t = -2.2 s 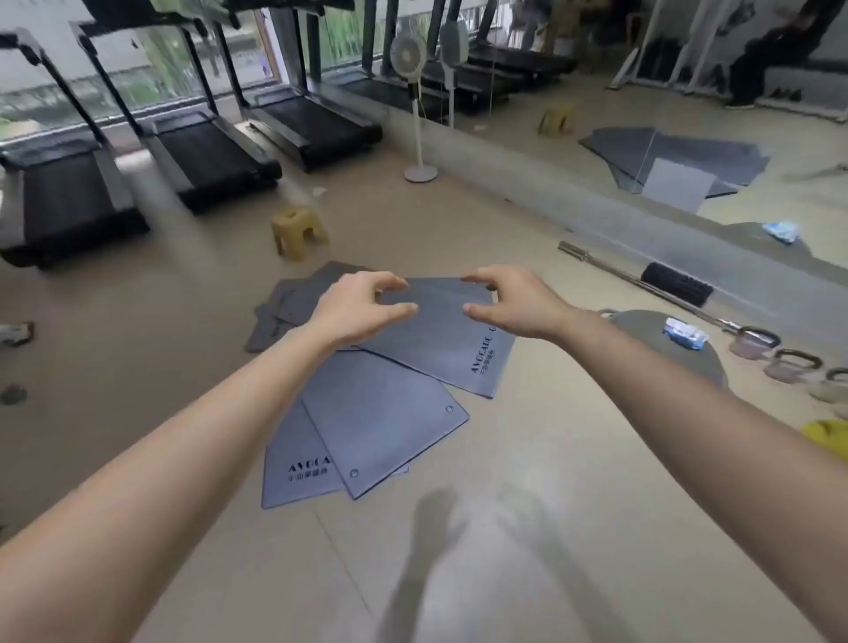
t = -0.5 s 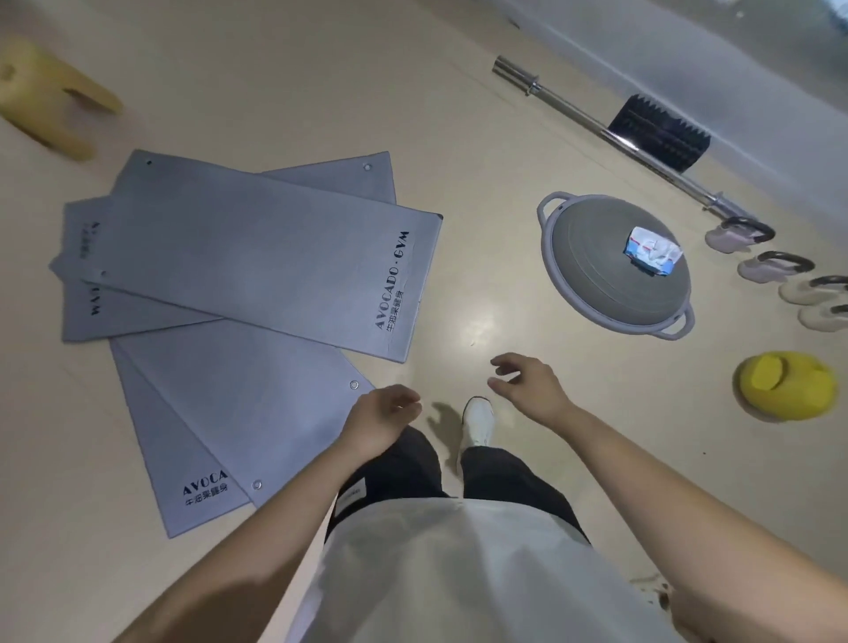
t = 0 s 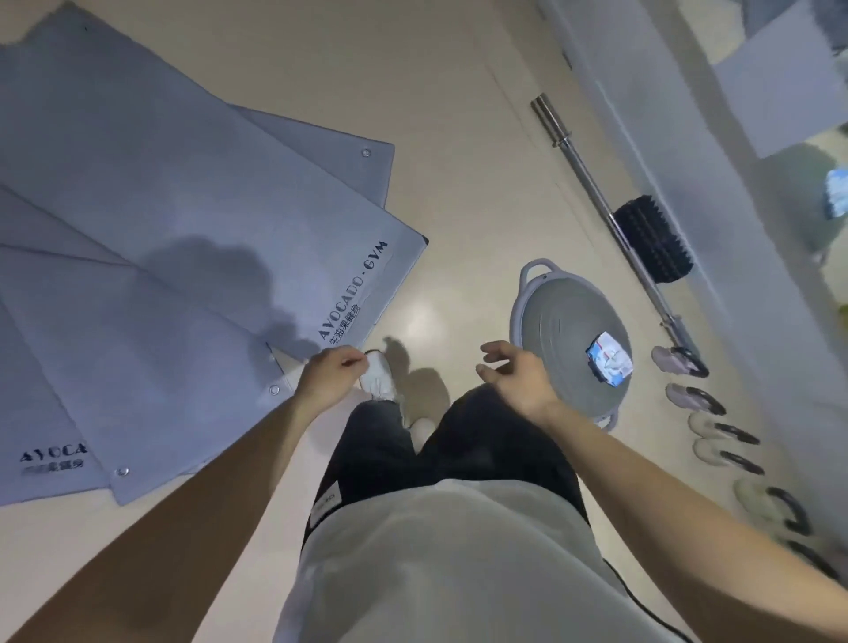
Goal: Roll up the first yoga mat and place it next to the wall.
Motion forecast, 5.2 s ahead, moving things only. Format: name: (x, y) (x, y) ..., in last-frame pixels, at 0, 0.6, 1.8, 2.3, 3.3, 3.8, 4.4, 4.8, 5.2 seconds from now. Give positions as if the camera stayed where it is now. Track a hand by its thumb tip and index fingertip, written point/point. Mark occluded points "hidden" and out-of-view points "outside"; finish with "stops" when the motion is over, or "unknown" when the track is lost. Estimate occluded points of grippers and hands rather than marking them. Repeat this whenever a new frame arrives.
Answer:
grey-blue yoga mat with black underside: (179, 192) (179, 192) (270, 238) (286, 250) (270, 239) (297, 257) (288, 251) (283, 248) (280, 244)
left hand: (365, 366)/(362, 378) (374, 303)/(374, 304) (358, 290)/(349, 307) (362, 301)/(356, 315) (353, 305)/(332, 286) (359, 306)/(349, 301) (363, 310)/(336, 293) (341, 294)/(323, 278) (343, 295)/(311, 280)
right hand: (481, 369)/(482, 354) (413, 274)/(411, 268) (367, 274)/(377, 272) (375, 285)/(390, 273) (368, 285)/(348, 266) (371, 296)/(373, 280) (346, 282)/(351, 268) (364, 286)/(342, 258) (349, 276)/(336, 255)

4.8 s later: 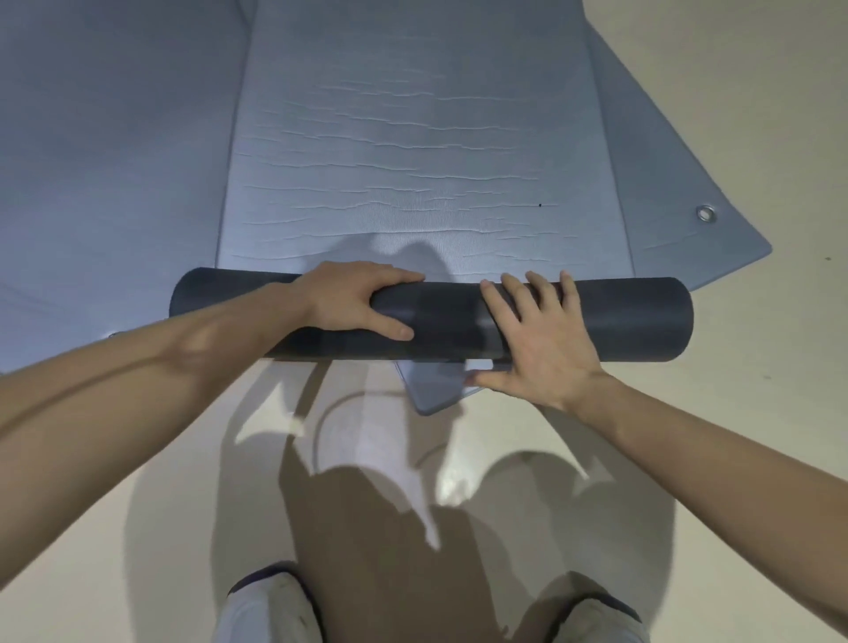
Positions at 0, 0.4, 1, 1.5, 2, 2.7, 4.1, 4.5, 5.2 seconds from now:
grey-blue yoga mat with black underside: (427, 232) (434, 216) (440, 330) (440, 371) (438, 349) (437, 303) (458, 378) (452, 359) (476, 290)
left hand: (414, 331)/(423, 277) (415, 340)/(400, 253) (414, 443)/(408, 407) (410, 440)/(407, 412) (420, 460)/(410, 366) (419, 338)/(420, 285) (425, 447)/(445, 382) (438, 370)/(439, 307) (479, 343)/(467, 249)
right hand: (469, 377)/(494, 286) (469, 319)/(492, 270) (483, 420)/(503, 410) (478, 493)/(500, 395) (475, 406)/(485, 356) (479, 384)/(489, 286) (495, 442)/(500, 363) (481, 452)/(497, 343) (500, 340)/(529, 256)

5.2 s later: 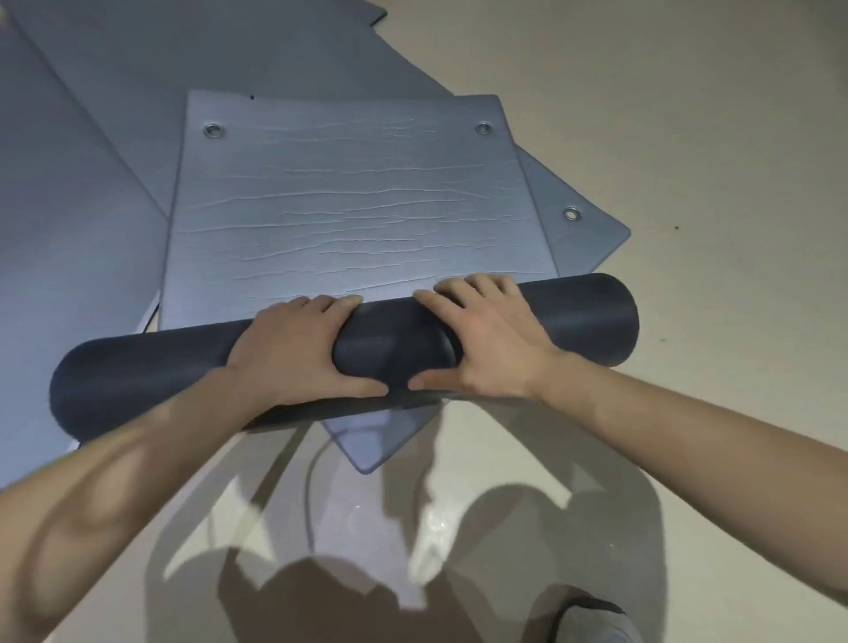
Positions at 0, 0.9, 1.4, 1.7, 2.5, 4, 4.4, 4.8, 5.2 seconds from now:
grey-blue yoga mat with black underside: (378, 338) (353, 291) (391, 436) (394, 439) (385, 361) (373, 412) (346, 380) (343, 334) (342, 318)
left hand: (392, 389)/(363, 300) (350, 357)/(339, 251) (389, 502)/(383, 408) (391, 483)/(393, 399) (392, 405)/(382, 338) (362, 443)/(378, 353) (413, 458)/(407, 366) (390, 374)/(384, 274) (407, 360)/(405, 291)
right hand: (410, 381)/(421, 292) (413, 316)/(405, 249) (481, 433)/(443, 398) (454, 415)/(441, 373) (429, 381)/(421, 289) (460, 428)/(432, 350) (431, 313)/(444, 254) (445, 352)/(451, 279) (450, 321)/(433, 247)

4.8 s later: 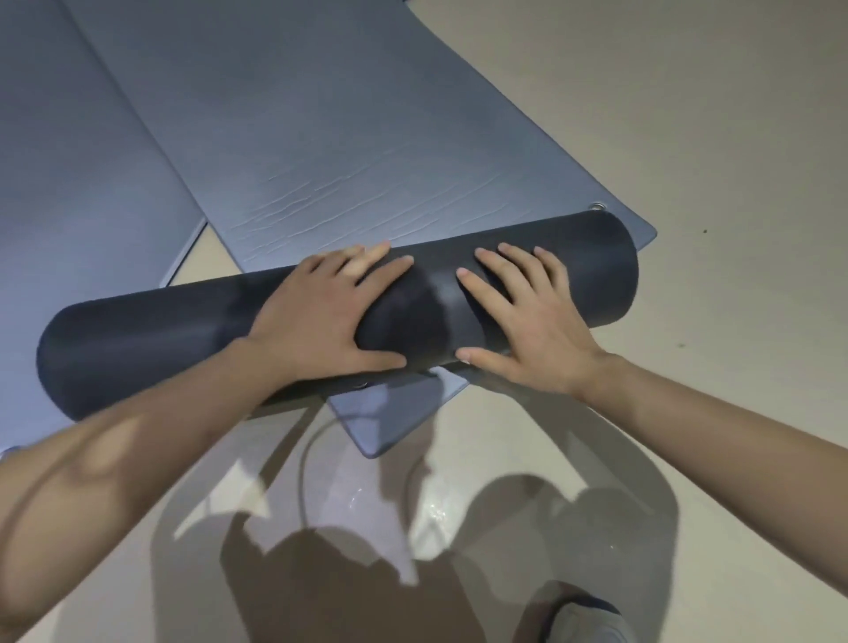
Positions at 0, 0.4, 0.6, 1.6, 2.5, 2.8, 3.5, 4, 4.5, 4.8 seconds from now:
grey-blue yoga mat with black underside: (358, 318) (363, 299) (365, 294) (324, 243) hidden hidden hidden hidden hidden hidden
left hand: (403, 361)/(404, 260) (421, 349)/(424, 278) (419, 361)/(424, 264) (459, 330)/(437, 216) unknown
right hand: (460, 343)/(471, 269) (466, 312)/(455, 235) (526, 279)/(556, 200) (552, 318)/(575, 243) unknown

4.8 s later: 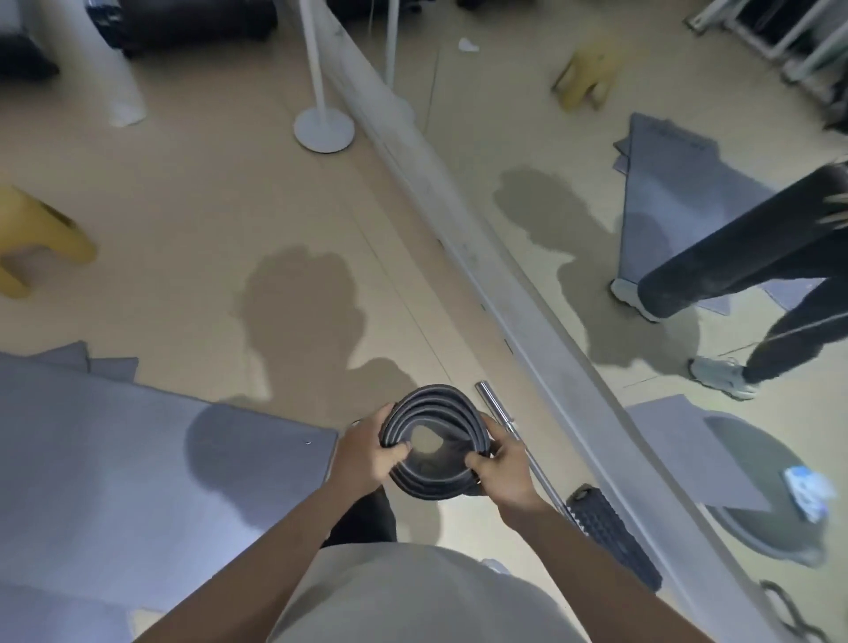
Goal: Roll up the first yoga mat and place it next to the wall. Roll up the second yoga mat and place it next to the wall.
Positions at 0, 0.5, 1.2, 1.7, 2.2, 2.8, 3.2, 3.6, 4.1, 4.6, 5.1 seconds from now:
grey-blue yoga mat with black underside: (435, 441) (379, 273) (327, 115) (332, 48) (354, 69) (367, 76) (368, 71) (364, 74) (364, 74) hidden hidden
left hand: (410, 447)/(412, 419) (349, 233)/(352, 209) (297, 65)/(297, 43) outside (336, 17)/(341, 12) (354, 24)/(357, 26) (351, 17)/(346, 32) outside outside (168, 46)/(167, 51) outside
right hand: (475, 466)/(462, 418) (397, 256)/(395, 218) (338, 68)/(337, 52) (329, 5)/outside (351, 36)/(364, 29) (358, 43)/(370, 58) (368, 39)/(378, 55) (345, 22)/(348, 28) (288, 4)/(296, 4) (114, 69)/(121, 77) outside

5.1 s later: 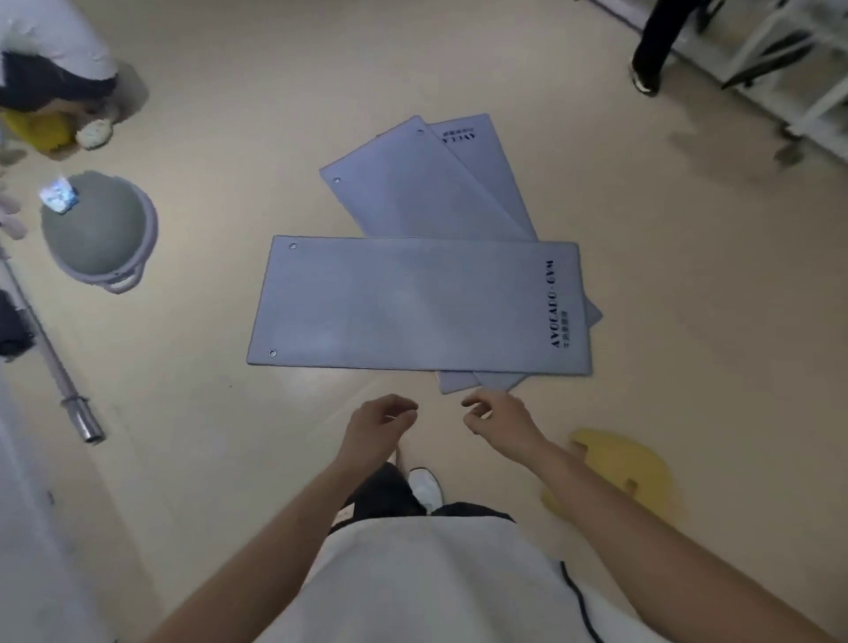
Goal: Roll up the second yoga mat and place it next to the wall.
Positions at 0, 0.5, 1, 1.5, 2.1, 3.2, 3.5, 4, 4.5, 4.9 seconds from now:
grey-blue yoga mat with black underside: (421, 305) (421, 305) (421, 305) (421, 305) (469, 314) (450, 318) (439, 320) (417, 340) (435, 344) (418, 347)
left hand: (411, 417)/(418, 414) (548, 313)/(552, 315) (586, 259)/(586, 262) (582, 321)/(578, 323) (546, 366)/(538, 349) (556, 364)/(553, 360) (537, 369)/(537, 367) (476, 414)/(475, 405) (532, 394)/(523, 398) (504, 388)/(498, 398)
right hand: (467, 420)/(463, 410) (601, 349)/(599, 340) (643, 287)/(639, 284) (617, 327)/(617, 324) (582, 335)/(587, 326) (586, 342)/(577, 322) (563, 333)/(556, 319) (534, 340)/(527, 332) (543, 372)/(540, 366) (525, 367)/(514, 355)

